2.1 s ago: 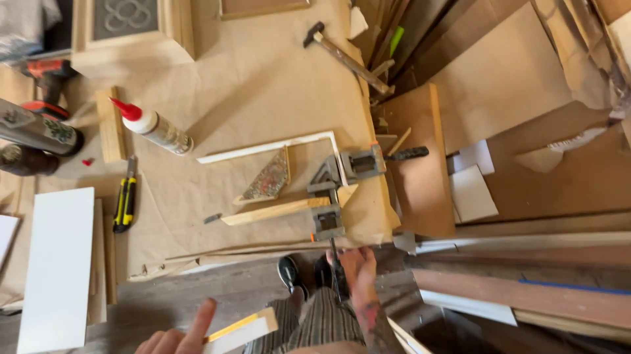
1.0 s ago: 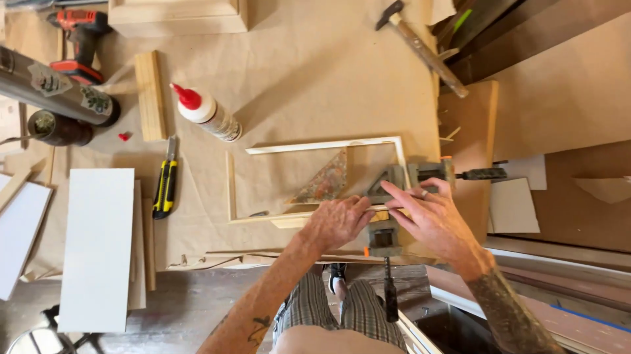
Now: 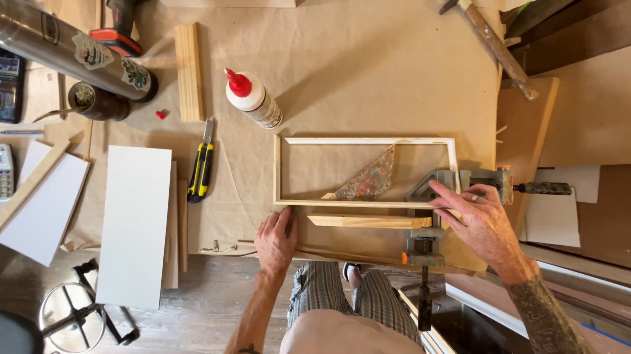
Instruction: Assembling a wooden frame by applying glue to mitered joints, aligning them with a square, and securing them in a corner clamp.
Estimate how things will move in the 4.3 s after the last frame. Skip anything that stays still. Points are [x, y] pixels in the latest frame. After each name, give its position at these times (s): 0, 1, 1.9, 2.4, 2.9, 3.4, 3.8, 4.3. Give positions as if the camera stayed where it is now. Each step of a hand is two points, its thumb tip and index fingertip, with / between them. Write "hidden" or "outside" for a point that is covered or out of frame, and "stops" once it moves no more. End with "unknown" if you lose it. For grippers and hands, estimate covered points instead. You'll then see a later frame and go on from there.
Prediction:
L-shaped white frame half: [383, 141] [384, 139] [390, 137] [390, 133] [394, 128] stops
paint-stained triangular square: [370, 178] [370, 178] [370, 178] [370, 178] [374, 175] [436, 185] stops
thick mitered pine strip: [370, 221] [374, 221] [424, 219] [427, 218] [422, 216] stops
left hand: [293, 218]/[289, 207] [324, 229]/[337, 211] [398, 227]/[400, 209] [406, 234]/[403, 212] [367, 179]/[372, 154] [428, 182]/[437, 162] [430, 182]/[438, 161] [436, 191]/[443, 160]
right hand: [436, 211]/[432, 181] [456, 220]/[457, 185] [493, 203]/[515, 172] [459, 153]/[475, 119] [459, 153]/[473, 123] [458, 151]/[471, 122] [463, 148]/[473, 120] [465, 146]/[472, 126]

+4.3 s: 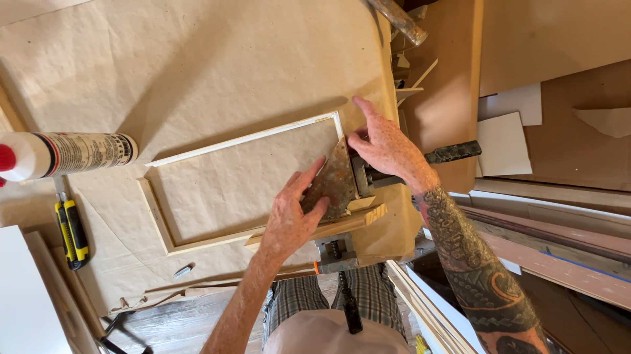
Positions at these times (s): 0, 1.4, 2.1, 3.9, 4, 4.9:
left hand: [323, 199]/[323, 160] [320, 197]/[321, 158] [325, 193]/[323, 159] [332, 229]/[331, 217] stops
right hand: [345, 137]/[355, 104] [349, 144]/[352, 103] [349, 144]/[354, 105] [343, 308]/[344, 303] [355, 301]/[338, 300] [355, 304]/[335, 307]

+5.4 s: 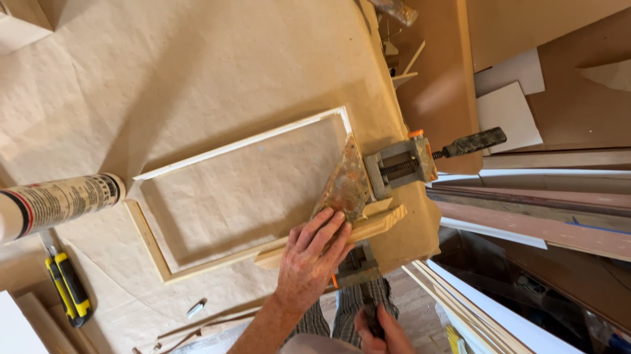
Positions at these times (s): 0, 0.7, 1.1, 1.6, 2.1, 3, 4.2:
L-shaped white frame half: [256, 138] [256, 138] [256, 138] [256, 138] [257, 141] [256, 155] [256, 155]
paint-stained triangular square: [346, 185] [345, 184] [347, 181] [344, 175] [345, 175] [342, 172] [342, 180]
left hand: [351, 240]/[348, 227] [352, 239]/[348, 226] [352, 239]/[350, 224] [371, 239]/[372, 204] [370, 232]/[370, 201] [372, 233]/[372, 199] [373, 237]/[370, 202]
right hand: [377, 306]/[354, 328] [355, 305]/[377, 318] [350, 309]/[365, 327] [360, 115]/[344, 82] [355, 116]/[335, 84] [378, 139]/[351, 105] [480, 154]/[466, 134]

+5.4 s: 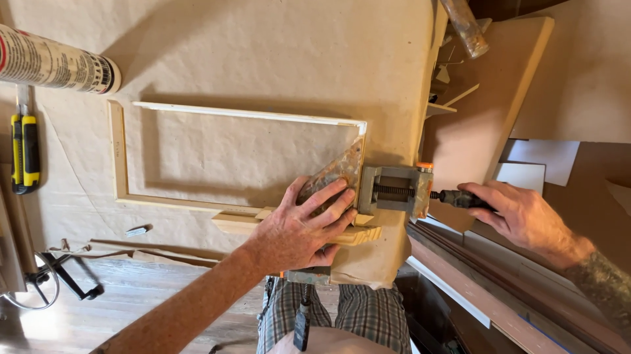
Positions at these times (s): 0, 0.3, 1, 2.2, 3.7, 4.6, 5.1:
paint-stained triangular square: [337, 177] [339, 175] [337, 176] [335, 177] [334, 178] [328, 195] [328, 195]
thick mitered pine strip: [298, 230] [300, 230] [295, 233] [298, 232] [304, 236] [287, 239] [287, 238]
black clamp screw handle: [302, 328] [302, 328] [302, 328] [302, 328] [313, 331] [316, 346] [316, 346]
left hand: [339, 245]/[351, 213] [340, 245]/[352, 213] [338, 244]/[353, 213] [337, 249]/[351, 214] [337, 247]/[352, 214] [237, 219]/[250, 215] [237, 218]/[248, 210]
right hand: [474, 212]/[467, 189] [474, 206]/[460, 192] [451, 201]/[468, 191] [445, 267]/[451, 268] [305, 322]/[319, 313] [296, 253]/[338, 245] [304, 254]/[330, 245]

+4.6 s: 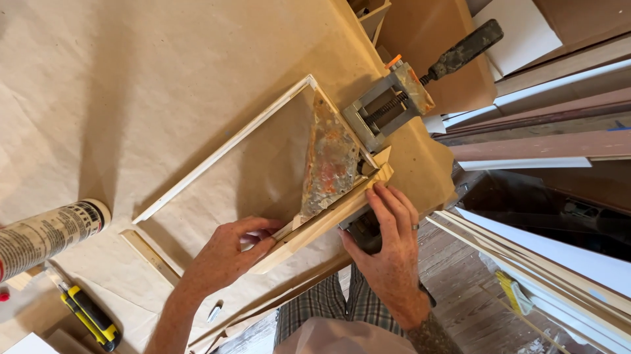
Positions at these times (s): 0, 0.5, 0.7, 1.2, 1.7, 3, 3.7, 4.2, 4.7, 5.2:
L-shaped bare wood frame half: [222, 265] [234, 259] [239, 257] [245, 255] [252, 253] [360, 237] [383, 199] stops
paint-stained triangular square: [328, 162] [328, 162] [328, 162] [328, 162] [328, 162] [325, 141] [324, 137] [318, 137] stops
thick mitered pine strip: [323, 222] [321, 221] [324, 221] [326, 221] [331, 219] [337, 216] [339, 213] [339, 207] [336, 209] [337, 214]
black clamp screw handle: [424, 294] [424, 294] [424, 294] [424, 294] [424, 294] [424, 294] [424, 294] [424, 294] [417, 282] [396, 288]
left hand: [273, 240]/[283, 229] [274, 239]/[280, 226] [279, 236]/[285, 222] [280, 235]/[285, 223] [279, 234]/[285, 218] [361, 209]/[381, 167] [365, 207]/[380, 166] [357, 204]/[375, 167] [351, 206]/[374, 167] [362, 201]/[379, 165]
right hand: [342, 228]/[369, 193] [348, 224]/[361, 199] [349, 224]/[361, 199] [351, 223]/[362, 200] [354, 223]/[364, 200] [356, 222]/[367, 199] [355, 222]/[368, 197] [354, 222]/[371, 195] [396, 299]/[414, 263] [394, 295]/[394, 271]

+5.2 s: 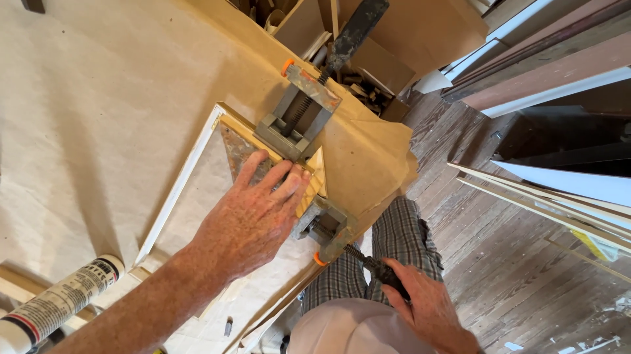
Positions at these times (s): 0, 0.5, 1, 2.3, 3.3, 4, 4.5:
paint-stained triangular square: [243, 162] [244, 159] [245, 158] [252, 162] [250, 162] [233, 217] [233, 217]
black clamp screw handle: [388, 278] [390, 272] [388, 274] [384, 266] hidden [380, 308] [380, 308]
left hand: [299, 212]/[308, 172] [301, 213]/[309, 173] [295, 214]/[309, 172] [306, 236]/[336, 186] [292, 228]/[299, 193] outside/[411, 329] outside/[263, 280]
right hand: [386, 287]/[385, 261] [391, 274]/[381, 265] [377, 281]/[375, 262] [365, 276]/[393, 289] [314, 225]/[347, 152] [372, 333]/[346, 226] [360, 348]/[339, 351]

